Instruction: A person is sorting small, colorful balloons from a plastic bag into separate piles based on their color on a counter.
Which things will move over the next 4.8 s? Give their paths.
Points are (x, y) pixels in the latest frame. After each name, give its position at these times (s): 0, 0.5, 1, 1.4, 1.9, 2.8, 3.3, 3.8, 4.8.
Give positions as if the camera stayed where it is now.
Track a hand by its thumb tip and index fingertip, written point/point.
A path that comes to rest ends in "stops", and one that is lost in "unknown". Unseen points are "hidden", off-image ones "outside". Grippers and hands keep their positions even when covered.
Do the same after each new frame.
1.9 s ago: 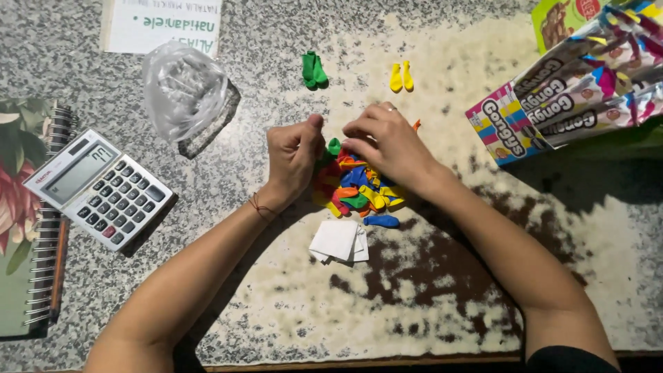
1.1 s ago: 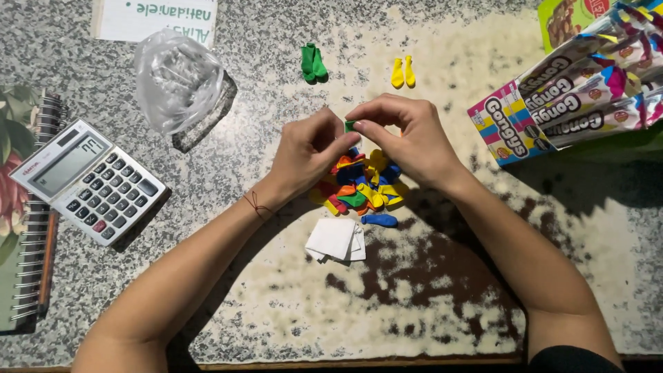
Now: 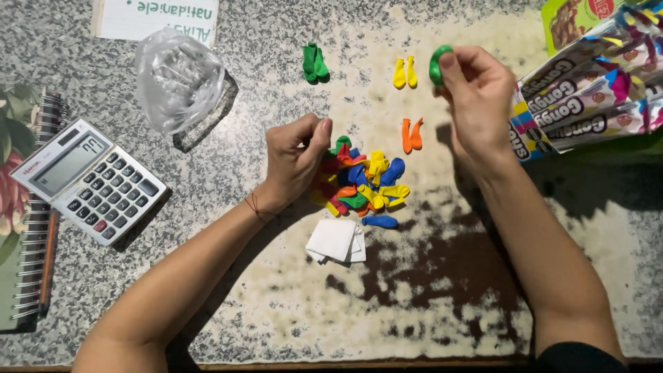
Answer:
green balloon: (438, 64) (355, 145) (342, 142) (335, 118) (357, 124) (313, 58) stops
green balloon: (342, 144) (342, 144) (342, 144) (342, 144) (342, 144) (342, 144) (342, 144) (342, 141) (357, 116)
left hand: (325, 125)/(322, 154) (353, 135)/(349, 154) (359, 146)/(344, 154) (296, 97)/(304, 114) (350, 132)/(354, 136) (353, 150)/(335, 173) (292, 103)/(319, 132) (317, 104)/(332, 119) (345, 128)/(343, 140)
right hand: (443, 53)/(437, 61) (356, 137)/(345, 125) (349, 148)/(344, 146) (381, 146)/(371, 143) (366, 124)/(370, 111) (311, 55)/(313, 51) (349, 124)/(342, 107) (350, 140)/(346, 130) (371, 104)/(371, 108)

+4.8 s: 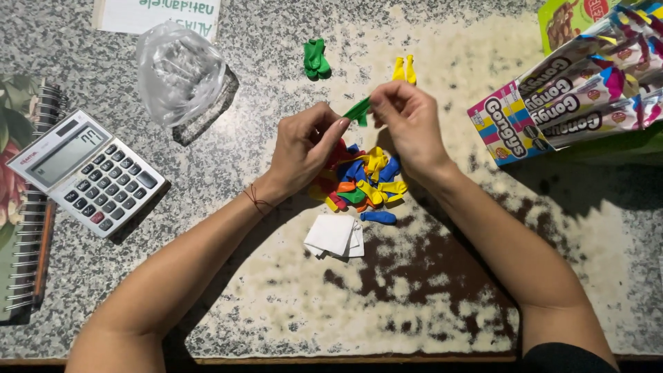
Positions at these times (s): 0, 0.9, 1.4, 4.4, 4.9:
green balloon: (357, 110) (338, 120) (341, 120) hidden hidden
left hand: (345, 122)/(343, 134) (351, 122)/(340, 134) (316, 100)/(324, 110) (361, 151)/(340, 160) (376, 147)/(358, 162)
right hand: (371, 98)/(371, 102) (350, 133)/(338, 128) (365, 148)/(357, 149) unknown

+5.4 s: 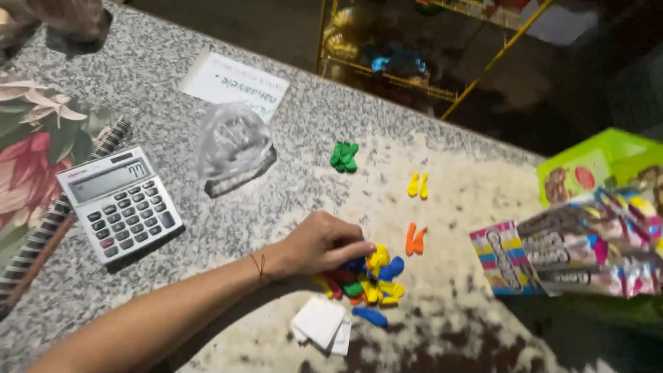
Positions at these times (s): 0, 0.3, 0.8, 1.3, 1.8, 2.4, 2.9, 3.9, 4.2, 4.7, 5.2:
red balloon: hidden hidden (346, 236) (342, 244) (357, 216) (365, 211) (358, 209) (357, 222) (358, 209) (341, 226) (349, 216)
left hand: (374, 247)/(350, 253) (370, 235)/(349, 245) (346, 205)/(336, 237) (343, 194)/(345, 207) (357, 213)/(369, 204) (357, 217)/(364, 214) (353, 213)/(360, 210) (351, 212)/(352, 220) (351, 208)/(352, 218) (338, 202)/(328, 226) (349, 206)/(338, 228)
right hand: (644, 288)/(652, 283) (577, 318)/(576, 314) (344, 246)/(346, 220) (342, 234)/(344, 236) (356, 217)/(356, 213) (370, 209)/(371, 192) (352, 218)/(358, 196) (358, 210)/(355, 206) (353, 215)/(352, 204) (347, 241)/(342, 234) (355, 224)/(349, 216)

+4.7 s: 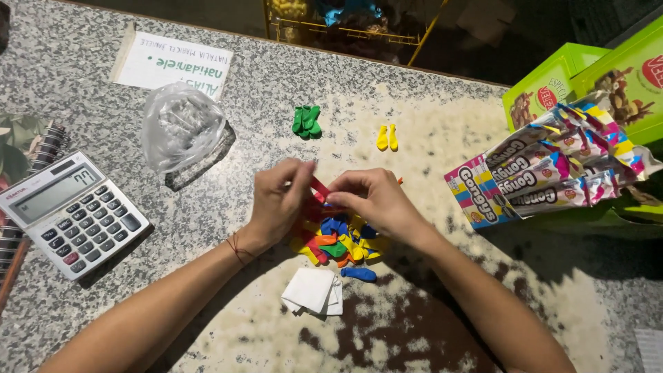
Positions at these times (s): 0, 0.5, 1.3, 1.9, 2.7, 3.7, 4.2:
red balloon: (320, 190) (326, 179) (304, 180) (302, 175) (299, 167) stops
yellow balloon: (356, 222) (356, 222) (356, 222) (361, 218) (349, 196) (340, 182) (336, 192)
left hand: (312, 167)/(310, 193) (324, 169)/(319, 193) (271, 167)/(295, 163) (275, 166)/(315, 188) (341, 202)/(346, 179) (335, 184)/(338, 184) (331, 185)/(330, 202)
right hand: (331, 203)/(323, 197) (335, 185)/(327, 179) (305, 186)/(304, 176) (361, 216)/(368, 209) (352, 196)/(343, 191) (333, 189)/(337, 178) (340, 181)/(339, 179)

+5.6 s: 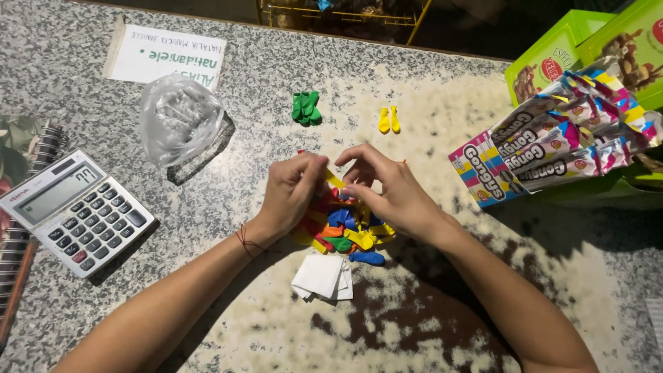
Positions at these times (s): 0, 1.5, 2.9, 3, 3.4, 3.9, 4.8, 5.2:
yellow balloon: (334, 179) (389, 121) (388, 120) (388, 120) (388, 120) (388, 120) (388, 120) hidden
yellow balloon: hidden (366, 208) (342, 186) (339, 172) (345, 163) (334, 163) (373, 157) (391, 122)
left hand: (326, 160)/(323, 192) (337, 172)/(337, 191) (318, 153)/(329, 178) (336, 171)/(336, 191) (337, 174)/(333, 195) (344, 178)/(333, 195) (354, 197)/(338, 211) (351, 191)/(341, 194)
right hand: (341, 193)/(333, 164) (401, 115)/(394, 115) (347, 192)/(340, 189) (342, 180)/(334, 175) (351, 154)/(346, 152) (333, 171)/(332, 163) (401, 116)/(399, 117) (384, 124)/(387, 117)

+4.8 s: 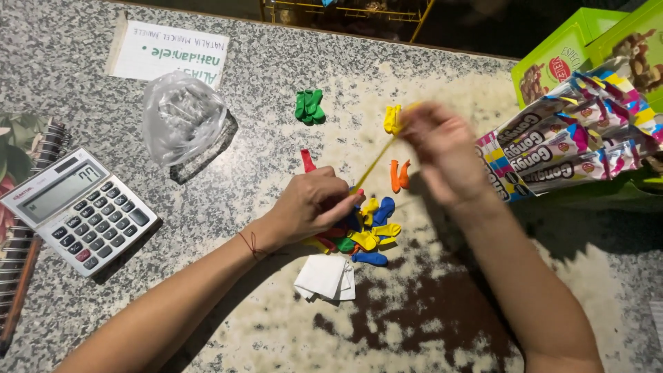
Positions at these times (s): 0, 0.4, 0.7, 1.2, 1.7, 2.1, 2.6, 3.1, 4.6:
yellow balloon: (377, 159) (396, 122) (403, 125) stops
yellow balloon: (370, 209) (370, 209) (370, 209) (370, 209) (370, 209) (368, 209) (363, 200) (348, 174) (337, 166)
left hand: (357, 198)/(341, 211) (355, 191)/(344, 195) (357, 191)/(346, 197) (341, 173)/(336, 191) (334, 160)/(326, 191) (335, 162)/(327, 194) (358, 194)/(347, 194) (343, 176)/(343, 186) (307, 148)/(313, 175)
right hand: (406, 117)/(404, 117) (389, 124)/(392, 116) (405, 116)/(407, 109) (407, 120)/(407, 103) (363, 198)/(360, 195) (373, 213)/(381, 207) (356, 193)/(354, 189) (347, 158)/(344, 163) (378, 189)/(374, 190)

